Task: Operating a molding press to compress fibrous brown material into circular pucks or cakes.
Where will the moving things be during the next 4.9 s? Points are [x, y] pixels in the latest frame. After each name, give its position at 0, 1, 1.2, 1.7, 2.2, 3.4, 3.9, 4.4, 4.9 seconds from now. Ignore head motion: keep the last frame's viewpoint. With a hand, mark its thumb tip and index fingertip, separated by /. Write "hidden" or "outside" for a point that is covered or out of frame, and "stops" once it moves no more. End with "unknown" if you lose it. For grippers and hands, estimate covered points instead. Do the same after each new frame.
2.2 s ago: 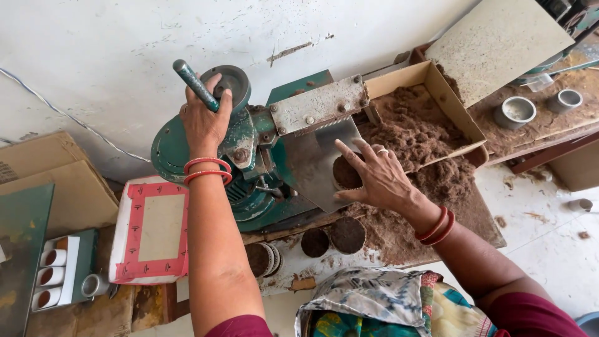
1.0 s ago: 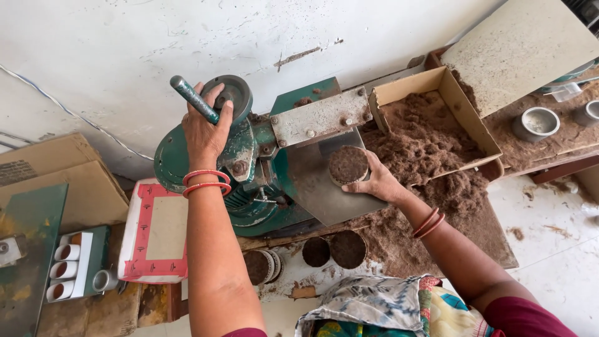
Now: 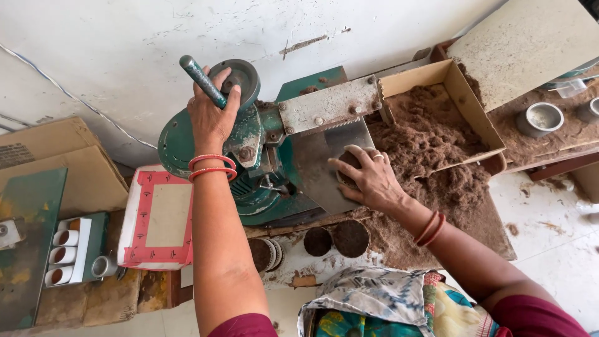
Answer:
round white mold filled with brown fiber: [350, 170] [352, 173] [355, 172] [344, 148] [338, 136] [337, 137] [343, 151] [335, 135] [343, 157]
right hand: [341, 190]/[331, 160] [345, 203]/[349, 145] [353, 201]/[366, 141] [341, 171]/[355, 130] [333, 143]/[342, 119] [331, 139]/[334, 122] [348, 175]/[351, 133] [331, 140]/[335, 120] [354, 179]/[353, 138]

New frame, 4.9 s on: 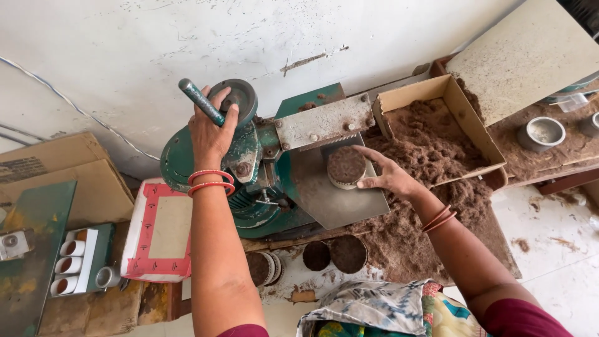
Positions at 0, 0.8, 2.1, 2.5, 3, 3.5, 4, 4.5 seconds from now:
round white mold filled with brown fiber: [346, 167] [338, 151] [349, 166] [340, 151] [346, 164] [341, 154] [343, 154] [346, 155]
right hand: [357, 189]/[356, 147] [338, 161]/[349, 133] [357, 188]/[358, 148] [337, 162]/[350, 132] [347, 186]/[353, 147] [341, 169]/[357, 135] [342, 172]/[355, 137] [344, 176]/[356, 138]

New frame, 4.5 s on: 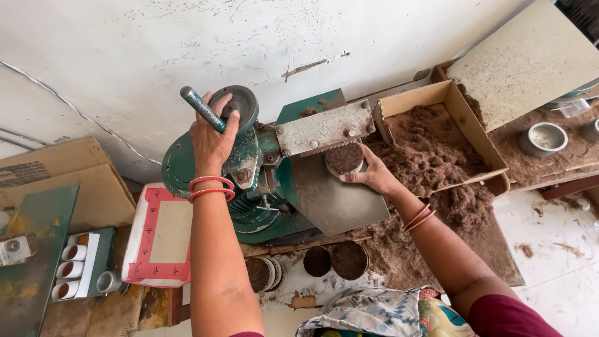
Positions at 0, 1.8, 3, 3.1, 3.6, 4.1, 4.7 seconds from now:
round white mold filled with brown fiber: [343, 159] [248, 271] stops
round white mold filled with brown fiber: [317, 261] [317, 252] [346, 181] [347, 182] [347, 173] [336, 154] [338, 160]
left hand: [236, 114]/[229, 96] [236, 102]/[227, 98] [231, 106]/[223, 88] stops
right hand: [342, 180]/[354, 142] [310, 268]/[297, 246] [338, 204]/[326, 170] [339, 204]/[326, 172] [343, 197]/[354, 155] [333, 174]/[353, 135] [336, 181]/[350, 142]

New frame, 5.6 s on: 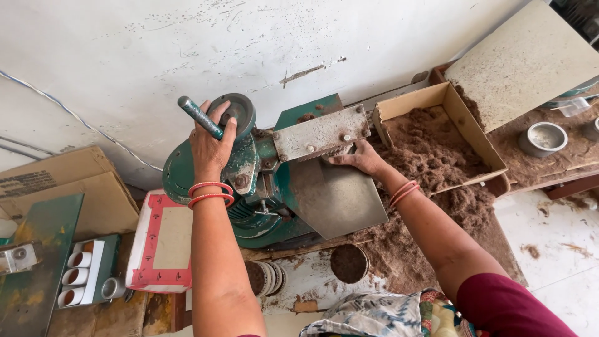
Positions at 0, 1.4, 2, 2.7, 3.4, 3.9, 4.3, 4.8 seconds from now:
round white mold filled with brown fiber: [339, 154] [343, 177] [335, 154] [341, 168] [342, 173] [339, 162] [338, 154] [344, 169]
right hand: [335, 162]/[340, 137] [353, 198]/[351, 158] [331, 157]/[339, 135] [340, 189]/[352, 150] [344, 196]/[352, 157] [338, 179]/[354, 144] [334, 163]/[341, 138] [344, 194]/[350, 152]

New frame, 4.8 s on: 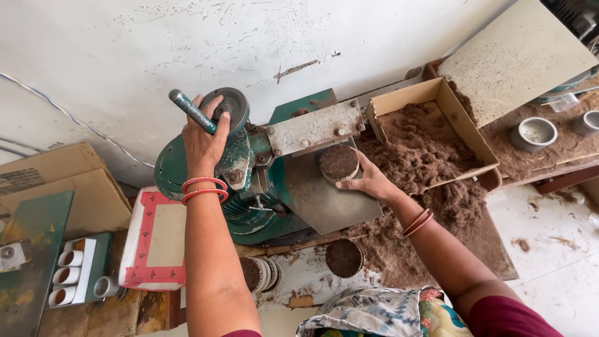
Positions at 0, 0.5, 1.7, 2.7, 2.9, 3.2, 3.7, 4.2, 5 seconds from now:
round white mold filled with brown fiber: [339, 163] [333, 149] [298, 263] stops
round white mold filled with brown fiber: [343, 257] [343, 257] [349, 249] [345, 184] [349, 181] [354, 177] [338, 158] [333, 148] [335, 154]
left hand: [226, 116]/[220, 98] [226, 115]/[220, 97] [234, 100]/[228, 85] [232, 107]/[225, 91] [231, 108]/[224, 90] [230, 109]/[222, 92] [228, 113]/[222, 94] stops
right hand: [339, 188]/[345, 147] [330, 157]/[339, 132] [338, 266]/[333, 232] [337, 205]/[328, 169] [339, 200]/[329, 167] [345, 202]/[363, 145] [336, 179]/[354, 138] [329, 152]/[332, 132] [332, 171]/[348, 135]

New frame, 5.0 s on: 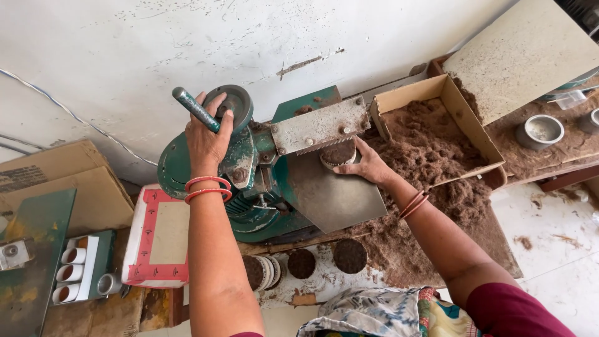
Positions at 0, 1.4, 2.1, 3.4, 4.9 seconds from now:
right hand: [335, 171]/[351, 135] [332, 148]/[336, 130] [341, 183]/[354, 142] [334, 167]/[347, 133] [336, 162]/[352, 134]

